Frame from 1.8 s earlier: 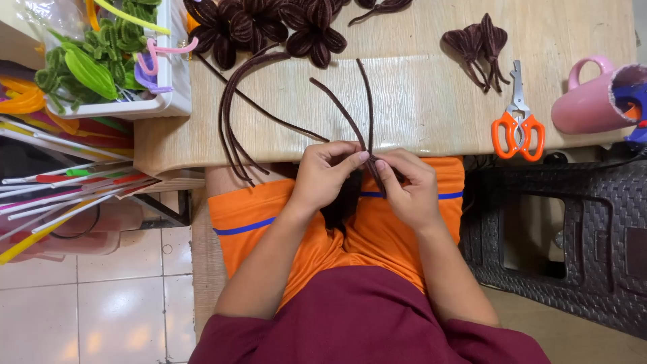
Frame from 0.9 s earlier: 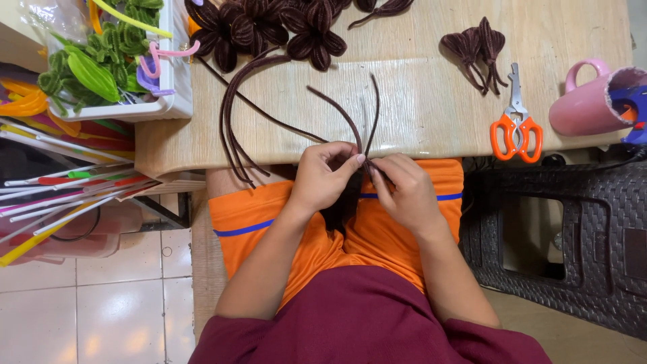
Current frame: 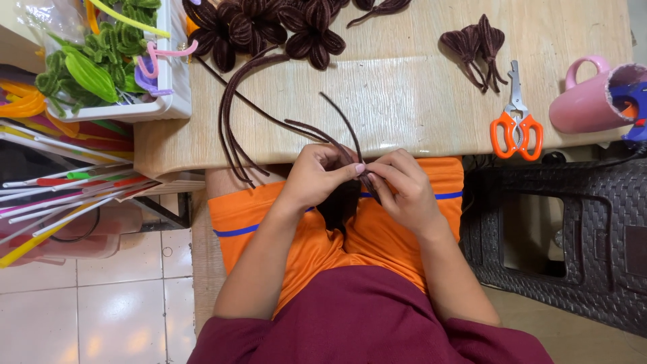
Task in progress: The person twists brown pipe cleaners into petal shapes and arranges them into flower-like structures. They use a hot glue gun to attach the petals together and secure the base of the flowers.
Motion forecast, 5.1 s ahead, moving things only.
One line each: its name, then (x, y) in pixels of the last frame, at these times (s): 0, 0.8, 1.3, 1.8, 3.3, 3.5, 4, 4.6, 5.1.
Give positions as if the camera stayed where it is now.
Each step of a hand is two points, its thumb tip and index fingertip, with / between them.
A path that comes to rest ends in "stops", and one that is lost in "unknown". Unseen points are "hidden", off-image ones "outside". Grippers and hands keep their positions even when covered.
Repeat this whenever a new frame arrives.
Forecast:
brown pipe cleaner bundle (petal): (362, 167) (360, 164) (369, 164) (371, 180) (372, 163) (371, 163) (372, 167) (373, 138) (372, 132)
left hand: (368, 167)/(367, 167) (358, 156)/(358, 161) (374, 164)/(371, 169) (373, 179)/(375, 172) (371, 157)/(365, 158) (372, 158)/(367, 167) (371, 150)/(371, 155) (322, 124)/(316, 114) (361, 148)/(367, 124)
right hand: (370, 170)/(366, 169) (367, 174)/(362, 173) (370, 174)/(371, 168) (377, 180)/(373, 206) (366, 170)/(373, 154) (374, 166)/(364, 175) (375, 169)/(364, 187) (379, 141)/(378, 162) (373, 144)/(384, 135)

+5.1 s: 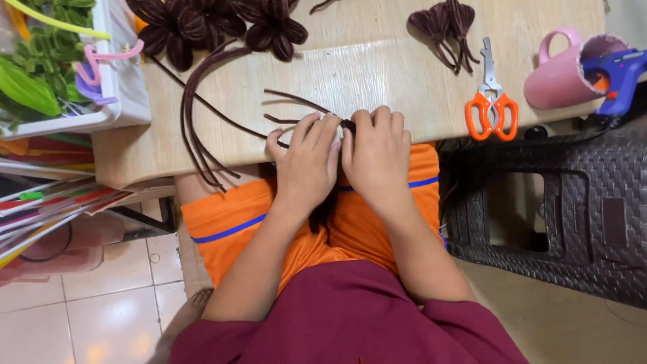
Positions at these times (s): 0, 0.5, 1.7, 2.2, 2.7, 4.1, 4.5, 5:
brown pipe cleaner bundle (petal): (345, 123) (349, 123) (359, 129) (356, 127) (357, 128) (351, 90) (350, 86) (351, 78)
left hand: (335, 141)/(339, 116) (339, 142)/(347, 123) (338, 147)/(354, 135) (337, 152)/(356, 139) (341, 154)/(360, 137) (340, 122)/(347, 102) (340, 120)/(350, 86) (345, 115)/(346, 86)
right hand: (347, 136)/(357, 126) (358, 131)/(356, 126) (375, 133)/(372, 130) (449, 124)/(445, 126) (503, 174)/(499, 176) (362, 97)/(362, 96) (362, 91)/(363, 91) (365, 78)/(366, 78)

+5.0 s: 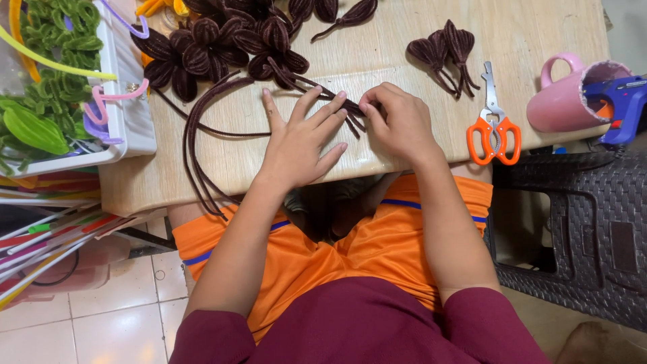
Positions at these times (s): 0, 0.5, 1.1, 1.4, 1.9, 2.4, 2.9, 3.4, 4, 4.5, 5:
left hand: (345, 143)/(345, 114) (344, 144)/(350, 117) (345, 143)/(347, 113) (345, 143)/(347, 113) (345, 142)/(347, 114) (344, 141)/(350, 110) (345, 143)/(353, 110) (346, 143)/(350, 113) (346, 143)/(353, 118) (353, 143)/(351, 109) (356, 156)/(351, 108)
right hand: (364, 106)/(365, 106) (370, 103)/(365, 102) (370, 104)/(369, 106) (365, 112)/(361, 108) (360, 117)/(360, 117) (365, 116)/(365, 116) (363, 115)/(368, 123) (366, 110)/(372, 115) (365, 114)/(368, 115) (373, 136)/(370, 125) (368, 129)/(378, 103)

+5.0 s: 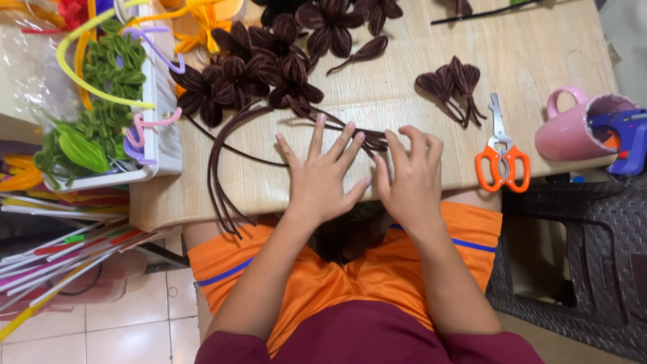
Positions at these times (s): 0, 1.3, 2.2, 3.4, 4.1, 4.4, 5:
brown pipe cleaner bundle (petal): (366, 139) (353, 158) (356, 156) (354, 135) (356, 136) (359, 130) (364, 135)
left hand: (367, 181)/(362, 137) (334, 158)/(343, 160) (345, 155)/(353, 154) (349, 140)/(352, 139) (354, 138)/(356, 138) (353, 139)/(357, 139) (359, 136)/(353, 140)
right hand: (378, 157)/(387, 132) (377, 166)/(362, 156) (375, 164)/(363, 155) (362, 136)/(358, 138) (364, 137)/(359, 139) (360, 138)/(364, 141) (373, 145)/(372, 132)

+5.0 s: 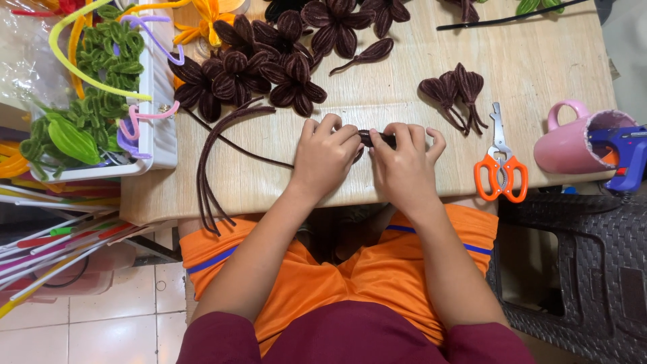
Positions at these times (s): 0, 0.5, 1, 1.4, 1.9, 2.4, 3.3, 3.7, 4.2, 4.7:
brown pipe cleaner bundle (petal): (365, 139) (366, 138) (370, 140) (379, 147) (379, 147) (372, 144) (377, 146) (371, 143) stops
left hand: (360, 140)/(354, 142) (355, 145)/(355, 145) (355, 154)/(360, 141) (363, 161)/(375, 133) (382, 181)/(376, 135) (388, 189)/(386, 137) (388, 190)/(386, 137) (380, 191)/(385, 134) stops
right hand: (374, 149)/(373, 136) (362, 158)/(374, 133) (369, 155)/(374, 133) (382, 162)/(387, 134) (388, 167)/(395, 140) (387, 161)/(387, 156) (388, 165)/(394, 146) (391, 154)/(386, 156) stops

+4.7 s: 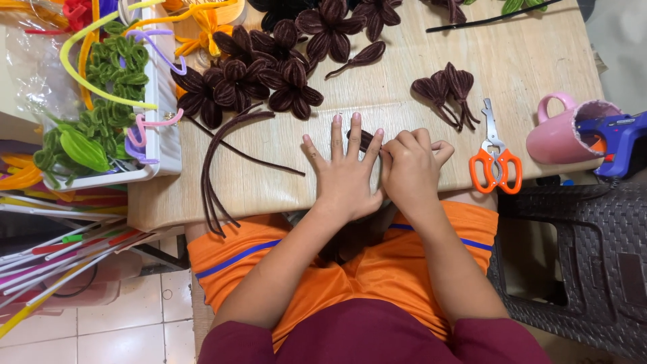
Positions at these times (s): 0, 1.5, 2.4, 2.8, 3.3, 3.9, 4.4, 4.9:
brown pipe cleaner bundle (petal): (367, 141) (375, 152) (363, 152) (360, 151) (362, 159) (368, 162) (372, 160) (371, 167)
left hand: (376, 191)/(381, 133) (382, 182)/(370, 146) (381, 183)/(373, 148) (382, 194)/(373, 147) (344, 154)/(350, 142) (364, 163)/(372, 178) (366, 163)/(371, 176) (365, 173)/(373, 181)
right hand: (385, 153)/(385, 153) (394, 153)/(394, 152) (381, 163)/(380, 152) (381, 151)/(382, 154) (389, 153)/(391, 157) (385, 150)/(386, 162) (381, 162)/(385, 160) (380, 162)/(380, 167)

